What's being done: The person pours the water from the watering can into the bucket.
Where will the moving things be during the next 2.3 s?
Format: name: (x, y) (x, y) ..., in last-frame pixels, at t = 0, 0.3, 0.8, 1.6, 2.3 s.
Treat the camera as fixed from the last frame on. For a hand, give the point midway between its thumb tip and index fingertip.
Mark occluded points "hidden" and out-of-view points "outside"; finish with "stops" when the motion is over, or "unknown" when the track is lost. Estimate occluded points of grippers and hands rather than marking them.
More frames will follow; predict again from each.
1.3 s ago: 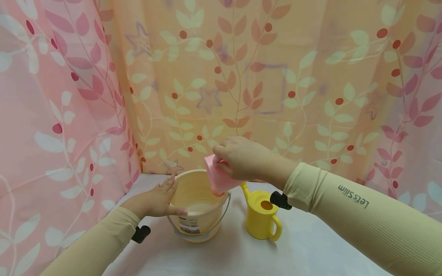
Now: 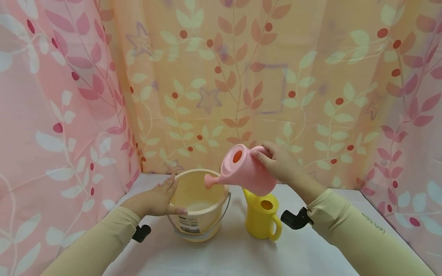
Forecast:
pink watering can: (249, 171) (254, 174) (261, 176) (308, 190) (333, 221)
right hand: (251, 155) (265, 160) (281, 161) (334, 182) (358, 218)

